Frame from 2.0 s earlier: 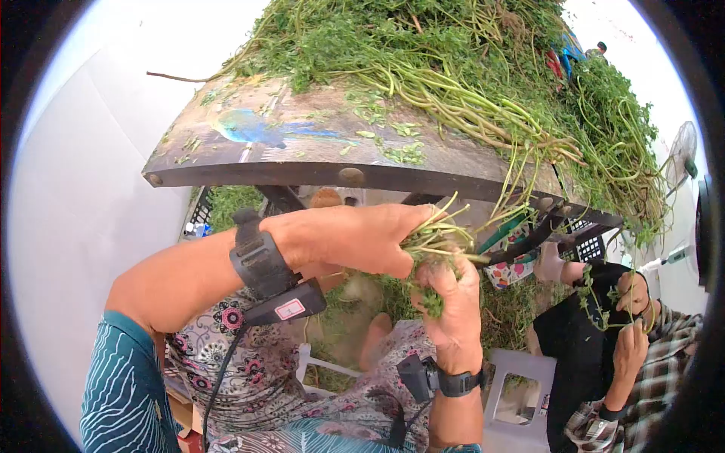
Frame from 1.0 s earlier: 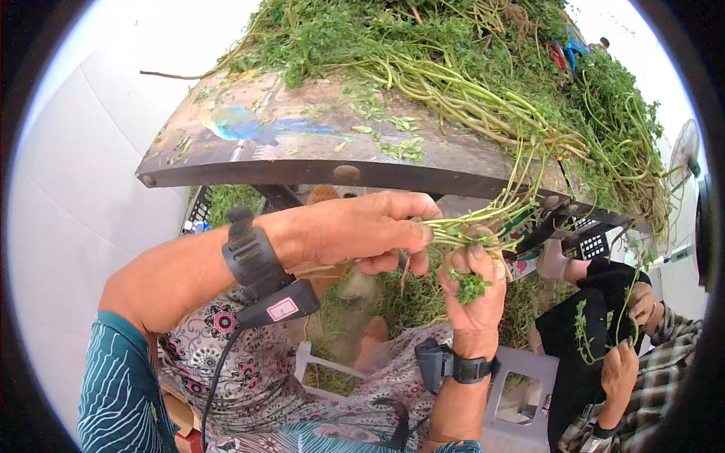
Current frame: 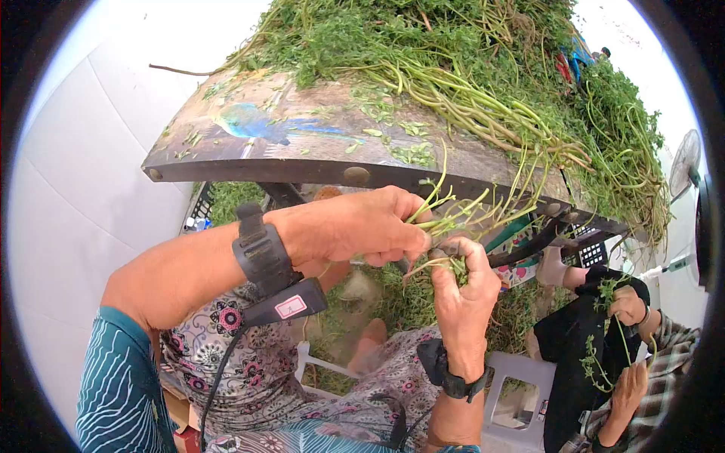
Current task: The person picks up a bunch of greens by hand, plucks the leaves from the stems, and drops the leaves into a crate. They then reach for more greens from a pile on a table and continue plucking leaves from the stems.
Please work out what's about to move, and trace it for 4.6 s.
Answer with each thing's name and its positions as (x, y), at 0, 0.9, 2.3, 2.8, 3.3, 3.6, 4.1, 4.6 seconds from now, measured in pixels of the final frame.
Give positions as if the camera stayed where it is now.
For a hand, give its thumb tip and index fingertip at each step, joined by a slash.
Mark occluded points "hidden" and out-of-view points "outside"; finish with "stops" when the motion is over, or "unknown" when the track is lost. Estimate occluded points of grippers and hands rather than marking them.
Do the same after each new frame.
bunch of green stems: (436, 224) (438, 223) (431, 239) (436, 230) (437, 218) (433, 224) (390, 159) (352, 128)
handful of green leaves: (458, 270) (480, 272) (436, 313) (426, 323) (428, 322) (418, 331) (413, 329) (416, 325)
left hand: (422, 249)/(423, 252) (430, 253)/(424, 255) (433, 254)/(433, 243) (433, 253)/(430, 248) (444, 239)/(422, 251) (421, 252)/(399, 259) (415, 186)/(397, 222) (354, 108)/(379, 140)
right hand: (438, 264)/(449, 243) (459, 258)/(468, 239) (442, 290)/(439, 285) (426, 309)/(429, 303) (427, 306)/(429, 302) (419, 314)/(416, 308) (405, 315)/(412, 307) (411, 309)/(410, 312)

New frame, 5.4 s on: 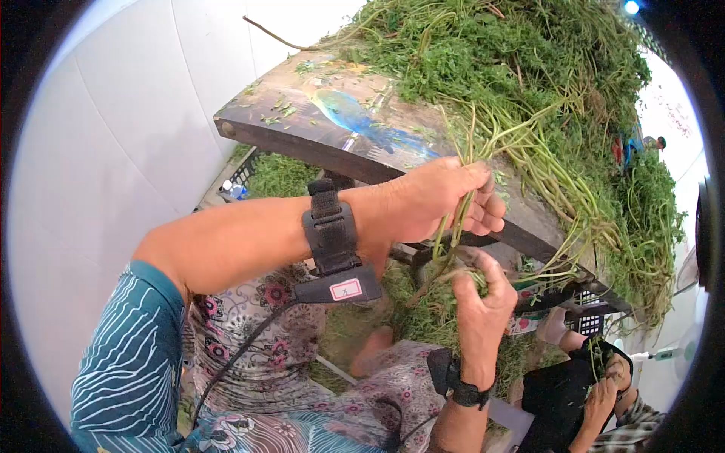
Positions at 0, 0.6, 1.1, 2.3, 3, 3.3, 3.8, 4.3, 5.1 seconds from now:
bunch of green stems: (469, 176) (480, 189) (475, 189) (473, 193) (489, 198) (484, 195) (486, 188) (487, 226) (505, 251)
handful of green leaves: (477, 283) (460, 291) (454, 293) (461, 309) (476, 307) (492, 308) (502, 323) (514, 289) (492, 302)
left hand: (489, 165)/(496, 201) (498, 180)/(497, 228) (494, 175)/(493, 200) (501, 187)/(480, 225) (498, 219)/(484, 243) (493, 199)/(486, 222) (494, 206)/(481, 224) (493, 241)/(480, 261) (498, 271)/(466, 279)
right hand: (458, 279)/(467, 257) (474, 263)/(476, 252) (442, 278)/(440, 267) (472, 280)/(469, 275) (500, 276)/(492, 271) (525, 280)/(517, 276) (526, 291)/(522, 291) (504, 269)/(508, 262) (522, 263)/(512, 258)

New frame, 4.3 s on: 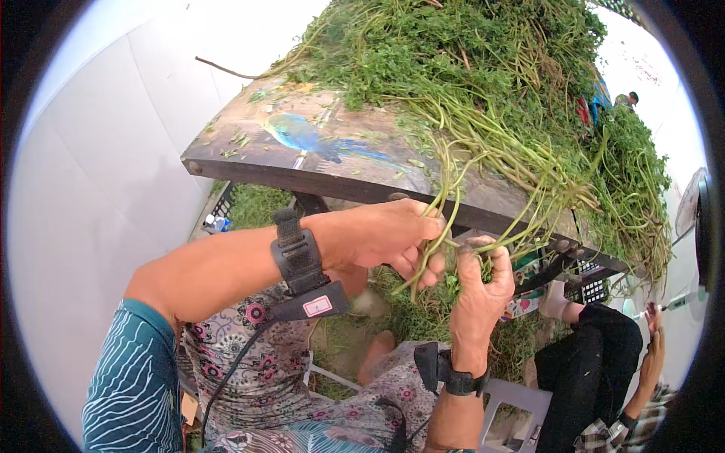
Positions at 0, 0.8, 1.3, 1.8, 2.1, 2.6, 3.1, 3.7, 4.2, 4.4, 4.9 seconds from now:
bunch of green stems: (439, 215) (458, 236) (429, 199) (455, 230) (455, 233) (457, 228) (447, 184) (168, 139) (161, 264) (169, 283) (172, 290)
handful of green leaves: (481, 272) (462, 289) (495, 299) (451, 288) (446, 294) (458, 299) (463, 340) (465, 354) (454, 352) (448, 351) (434, 350)
left hand: (447, 229)/(438, 251) (454, 257)/(424, 271) (439, 209)/(429, 237) (449, 241)/(428, 268) (451, 246)/(428, 267) (453, 257)/(430, 274) (458, 201)/(451, 230) (143, 147)/(159, 158) (151, 275)/(158, 279) (158, 289)/(162, 290) (162, 295)/(166, 297)
right hand: (466, 255)/(469, 246) (485, 244)/(476, 242) (512, 255)/(504, 256) (456, 250)/(456, 239) (457, 249)/(458, 234) (471, 256)/(464, 246) (467, 302)/(466, 303) (469, 329)/(470, 325) (452, 329)/(454, 328) (446, 327)/(447, 328) (431, 327)/(433, 327)

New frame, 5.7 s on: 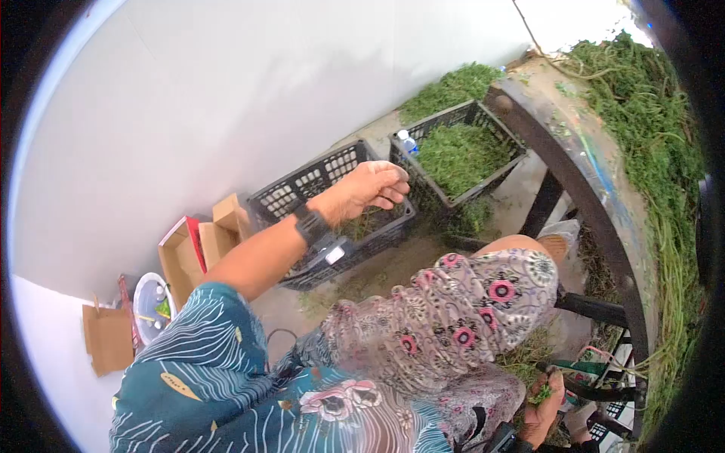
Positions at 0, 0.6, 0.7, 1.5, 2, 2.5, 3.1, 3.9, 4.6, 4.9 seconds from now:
bunch of green stems: (340, 202) (346, 222) (346, 222) (346, 222) hidden hidden hidden hidden hidden hidden
handful of green leaves: (539, 393) (557, 430) (544, 395) (489, 298) hidden hidden hidden hidden hidden hidden
left hand: (400, 172)/(406, 180) (570, 399)/(579, 394) (563, 382)/(572, 379) (493, 271)/(501, 286) (502, 174)/(510, 187) (480, 221)/(480, 228) (500, 236)/(502, 243) (501, 263)/(502, 268) (507, 264)/(508, 270) (509, 282)/(509, 287)
right hand: (559, 369)/(553, 368) (602, 408)/(608, 387) (569, 389)/(586, 368) (513, 372)/(516, 356) (524, 384)/(526, 371) (515, 378)/(516, 367) (524, 385)/(519, 377) (530, 390)/(524, 380) (531, 387)/(524, 377) (531, 393)/(525, 384)

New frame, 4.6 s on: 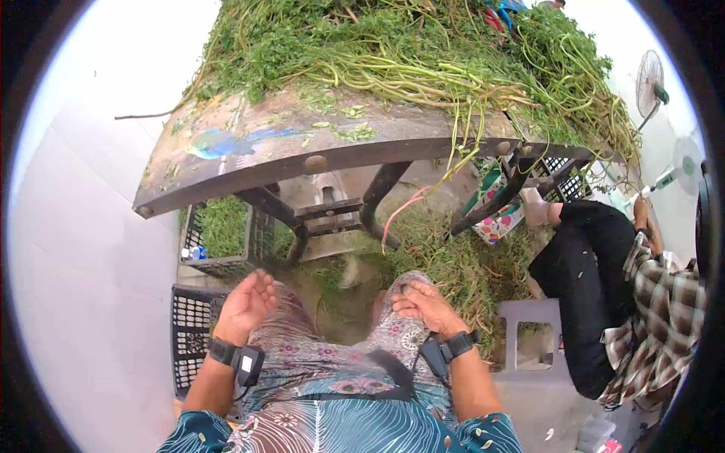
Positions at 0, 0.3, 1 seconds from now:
left hand: (251, 274)/(259, 274) (265, 281)/(273, 280) (255, 278)/(264, 277)

